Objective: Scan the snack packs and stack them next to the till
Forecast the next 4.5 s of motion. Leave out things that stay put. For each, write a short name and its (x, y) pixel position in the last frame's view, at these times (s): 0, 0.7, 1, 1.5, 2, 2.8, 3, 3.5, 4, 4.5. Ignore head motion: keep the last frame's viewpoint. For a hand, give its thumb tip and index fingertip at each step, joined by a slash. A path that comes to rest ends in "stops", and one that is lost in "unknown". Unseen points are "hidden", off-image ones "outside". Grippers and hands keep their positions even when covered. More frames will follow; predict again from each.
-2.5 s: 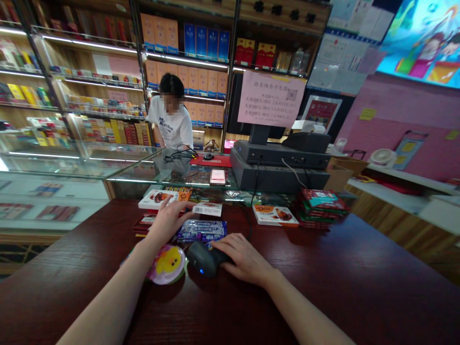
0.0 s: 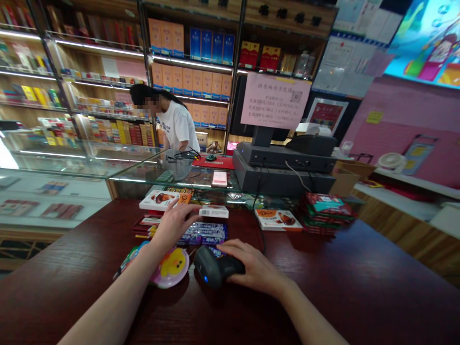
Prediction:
white and orange Dove chocolate box: (213, 211) (212, 211) (212, 209) (221, 212) (221, 210) (224, 206) (225, 205) (224, 203) (224, 203) (241, 202)
left hand: (201, 217)/(202, 211) (199, 215)/(200, 210) (197, 212)/(199, 206) (200, 209)/(200, 203) (196, 206)/(198, 198) (203, 218)/(196, 193) (202, 221)/(199, 195) (199, 221)/(196, 192) (201, 219)/(199, 193) (221, 217)/(218, 200)
right hand: (229, 282)/(216, 248) (237, 243)/(232, 226) (243, 233)/(242, 217) (250, 222)/(247, 216) (254, 223)/(249, 215) (256, 224)/(255, 210) (258, 224)/(257, 210) (257, 225)/(256, 210) (255, 226)/(255, 211) (269, 220)/(268, 209)

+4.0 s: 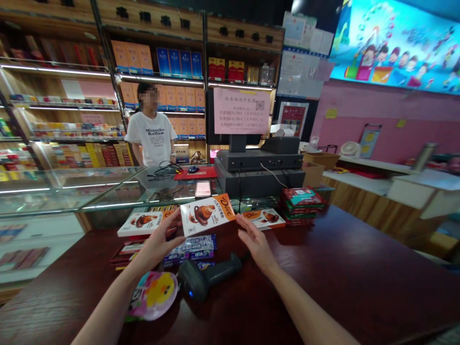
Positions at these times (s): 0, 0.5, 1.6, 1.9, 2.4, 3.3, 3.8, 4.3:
white and orange Dove chocolate box: (207, 214) (223, 210) (253, 220) (254, 219) (256, 218) (264, 215) stops
left hand: (185, 236)/(181, 208) (204, 229)/(201, 212) (238, 232)/(235, 223) (239, 229)/(238, 219) (242, 232)/(243, 220) (251, 234)/(254, 218) stops
right hand: (239, 231)/(237, 216) (250, 223)/(250, 212) (273, 231)/(270, 220) (272, 234)/(266, 220) (264, 243)/(258, 223) (270, 240)/(265, 221) stops

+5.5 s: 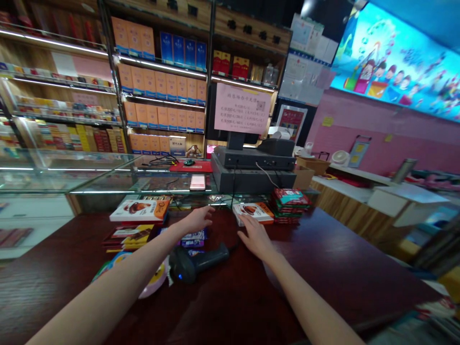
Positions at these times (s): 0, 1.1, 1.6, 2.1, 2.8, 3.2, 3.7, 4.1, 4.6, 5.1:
white and orange Dove chocolate box: (140, 208) (145, 209) (140, 210) (139, 211) (161, 209) (185, 207) (201, 212) (199, 218) (192, 219) (193, 217)
left hand: (209, 223)/(215, 213) (137, 209)/(141, 204) (121, 217)/(114, 205) (119, 219)/(111, 208) (131, 214)/(132, 201) (161, 210)/(162, 198) (182, 214)/(188, 206) (186, 218)/(190, 213) (191, 223)/(190, 204) (185, 224)/(184, 199)
right hand: (241, 232)/(238, 215) (184, 230)/(182, 214) (166, 226)/(162, 210) (158, 228)/(160, 209) (180, 226)/(180, 212) (205, 224)/(203, 212) (219, 225)/(217, 216) (217, 225)/(214, 217) (207, 227)/(204, 208) (210, 222)/(208, 206)

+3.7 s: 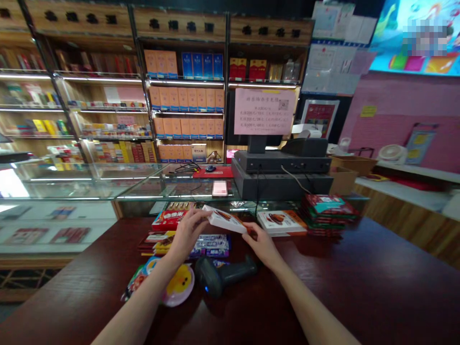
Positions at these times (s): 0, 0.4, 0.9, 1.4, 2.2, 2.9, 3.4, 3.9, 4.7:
black handheld barcode scanner: (220, 275) (220, 275) (220, 275) (220, 275) (220, 275) (217, 277) (215, 277) (232, 255) (231, 252)
white and orange Dove chocolate box: (224, 219) (223, 226) (215, 227) stops
left hand: (206, 222)/(212, 214) (210, 226)/(213, 221) (215, 232)/(214, 212) (209, 233)/(208, 207) (201, 231)/(203, 225) (202, 230)/(205, 224) (202, 231)/(206, 223) (203, 232)/(206, 225) (200, 229)/(203, 224)
right hand: (243, 234)/(241, 225) (242, 234)/(238, 225) (231, 237)/(228, 216) (234, 231)/(232, 214) (238, 238)/(231, 219) (233, 293)/(224, 255) (233, 283)/(219, 262) (245, 269)/(236, 244) (244, 268)/(237, 249)

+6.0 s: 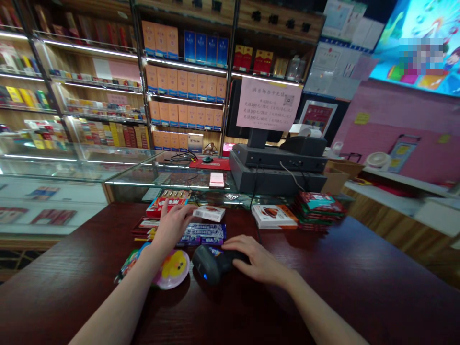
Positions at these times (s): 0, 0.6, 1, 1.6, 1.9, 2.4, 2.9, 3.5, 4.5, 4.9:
white and orange Dove chocolate box: (208, 213) (209, 214) (213, 217) (217, 210) (224, 208) (241, 204) (263, 211) (271, 212) (277, 210) (278, 210)
left hand: (193, 215)/(197, 211) (192, 215)/(194, 211) (194, 214)/(196, 210) (190, 208)/(192, 198) (206, 218)/(198, 196) (221, 214)/(218, 199) (245, 218)/(243, 207) (257, 221)/(251, 214) (264, 223)/(260, 211) (262, 221)/(261, 210)
right hand: (235, 262)/(222, 247) (234, 223)/(232, 209) (236, 221)/(234, 210) (245, 220)/(244, 205) (250, 224)/(249, 207) (265, 226)/(265, 209) (287, 228)/(286, 215) (290, 226)/(291, 212) (294, 231)/(284, 216) (294, 232)/(284, 217)

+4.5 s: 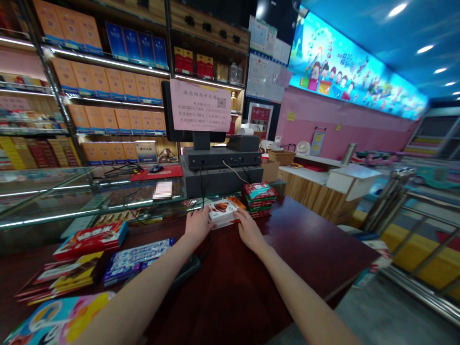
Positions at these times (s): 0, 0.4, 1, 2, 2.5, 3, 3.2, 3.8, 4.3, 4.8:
red snack box with white lettering: (91, 239) (91, 239) (91, 239) (91, 239) (91, 239) (91, 239) (93, 238) (90, 238) (89, 234) (128, 220)
left hand: (213, 225)/(209, 213) (212, 223)/(209, 213) (210, 222)/(208, 212) (166, 230)/(170, 224) (113, 235)/(117, 229) (68, 246)/(71, 241) (57, 248)/(62, 243) (48, 253)/(59, 246) (47, 245)/(60, 237) (82, 236)/(92, 226)
right hand: (242, 224)/(233, 212) (242, 224)/(232, 212) (241, 225)/(231, 214) (216, 227)/(205, 218) (177, 233)/(165, 226) (138, 243)/(125, 236) (130, 244)/(116, 235) (113, 251)/(106, 233) (116, 245)/(110, 224) (153, 237)/(148, 217)

